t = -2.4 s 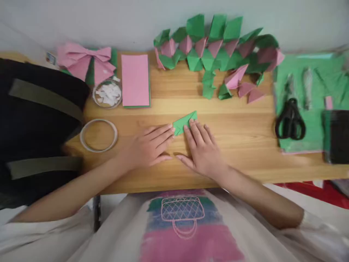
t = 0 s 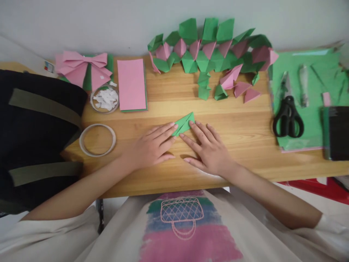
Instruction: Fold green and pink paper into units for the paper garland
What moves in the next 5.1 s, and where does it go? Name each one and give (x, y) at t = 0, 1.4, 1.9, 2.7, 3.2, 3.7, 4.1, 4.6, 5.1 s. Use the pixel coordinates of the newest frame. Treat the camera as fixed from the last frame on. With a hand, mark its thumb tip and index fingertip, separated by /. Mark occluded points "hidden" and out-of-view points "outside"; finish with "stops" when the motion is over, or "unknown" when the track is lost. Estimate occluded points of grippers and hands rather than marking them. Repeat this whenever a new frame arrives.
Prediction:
folded green paper: (183, 124) (184, 123) (183, 125) (199, 109) hidden hidden hidden hidden (221, 39)
left hand: (175, 155)/(174, 139) (172, 154)/(176, 137) (171, 143)/(173, 144) (188, 102)/(184, 117) unknown
right hand: (183, 159)/(180, 135) (188, 145)/(193, 125) (190, 130)/(186, 112) (211, 114)/(214, 104) unknown

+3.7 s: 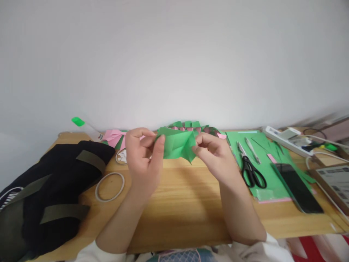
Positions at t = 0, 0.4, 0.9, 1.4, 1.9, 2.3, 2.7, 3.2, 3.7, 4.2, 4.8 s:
folded green paper: (178, 144) (178, 160) (186, 132) (181, 144) (176, 144) (175, 144) (177, 148) (179, 151) (171, 145) (178, 150) (172, 158)
left hand: (161, 137)/(154, 136) (166, 142)/(173, 143) (183, 150)/(182, 142) (169, 145)/(174, 143) (174, 145)/(169, 137) (168, 145)/(169, 139) (167, 146)/(171, 142) (171, 149)/(173, 144) (163, 143)/(163, 138) (168, 149)/(172, 144) (164, 149)/(164, 141)
right hand: (195, 148)/(198, 152) (184, 166)/(180, 154) (190, 136)/(190, 145) (191, 139)/(192, 127) (194, 145)/(195, 128) (192, 150)/(191, 151) (195, 151)/(184, 143) (192, 146)/(187, 147) (206, 146)/(200, 145) (190, 144)/(186, 147) (203, 163)/(201, 165)

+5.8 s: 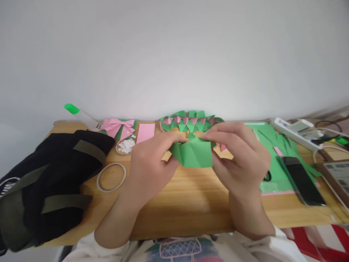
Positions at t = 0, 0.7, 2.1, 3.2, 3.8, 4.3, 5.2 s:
folded green paper: (193, 152) (197, 158) (200, 160) (204, 147) (205, 156) (202, 165) (201, 168)
left hand: (173, 148)/(187, 144) (170, 151)/(186, 146) (175, 158)/(201, 148) (192, 151)/(199, 141) (180, 140)/(185, 144) (190, 144)/(192, 145) (190, 144)/(191, 150)
right hand: (208, 140)/(200, 141) (214, 158)/(199, 156) (205, 159)/(192, 161) (198, 154)/(193, 158) (219, 142)/(217, 132) (208, 148)/(204, 149) (201, 150)/(199, 156)

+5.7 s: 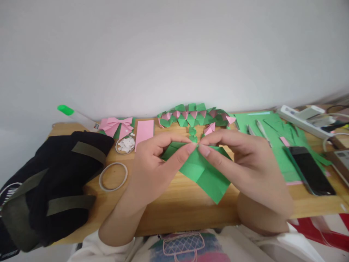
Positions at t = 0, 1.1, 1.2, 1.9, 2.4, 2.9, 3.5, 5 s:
folded green paper: (202, 168) (200, 174) (199, 174) (191, 157) (194, 123) (183, 140) (195, 172) (200, 153)
left hand: (193, 144)/(194, 147) (189, 138)/(188, 151) (187, 136)/(188, 145) (169, 120)/(175, 121) (200, 141)/(204, 136) (179, 145)/(184, 153) (184, 159)/(198, 153) unknown
right hand: (202, 147)/(200, 157) (200, 150)/(198, 160) (200, 149)/(197, 159) (199, 141)/(203, 150) (199, 135)/(204, 139) (212, 145)/(208, 134) (219, 161)/(200, 161) (206, 149)/(199, 149)

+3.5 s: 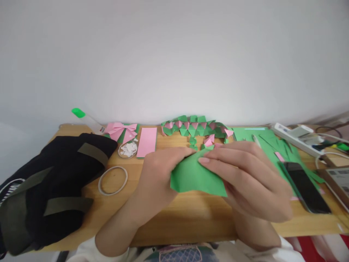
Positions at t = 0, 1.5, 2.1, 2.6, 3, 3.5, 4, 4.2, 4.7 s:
folded green paper: (196, 175) (201, 159) (194, 152) (195, 159) (195, 162) (193, 163) (194, 160) (194, 160) (193, 154)
right hand: (218, 166)/(201, 165) (206, 156)/(201, 155) (206, 152)/(204, 139) (207, 149)/(206, 157) (201, 152)/(201, 161) (200, 152)/(199, 160) (207, 169)/(192, 151) (206, 162)/(195, 149) (202, 150)/(202, 156)

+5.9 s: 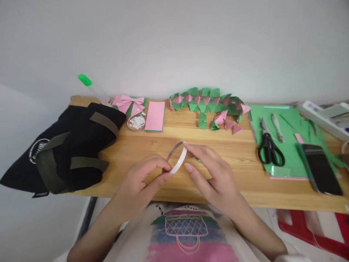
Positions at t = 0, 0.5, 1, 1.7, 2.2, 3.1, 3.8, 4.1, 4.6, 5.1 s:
white tape roll: (176, 158) (180, 157) (181, 158) (182, 175) (179, 178) (149, 151) (128, 145) stops
small white tape piece: hidden hidden hidden hidden hidden (216, 159) (191, 162) (194, 168) (200, 171) hidden
left hand: (168, 173)/(169, 175) (175, 174)/(180, 178) (178, 172)/(182, 175) (185, 168)/(182, 186) (190, 169)/(187, 183) (142, 148)/(145, 153) (188, 161)/(188, 165) (192, 166)/(191, 171) (191, 164)/(194, 163) (195, 171)/(200, 166)
right hand: (187, 166)/(182, 147) (195, 164)/(197, 162) (193, 163)/(191, 150) (190, 167)/(189, 169) (195, 173)/(192, 173) (221, 166)/(217, 160) (198, 169)/(191, 163) (209, 167)/(206, 154) (206, 171)/(206, 174) (207, 160)/(208, 143)

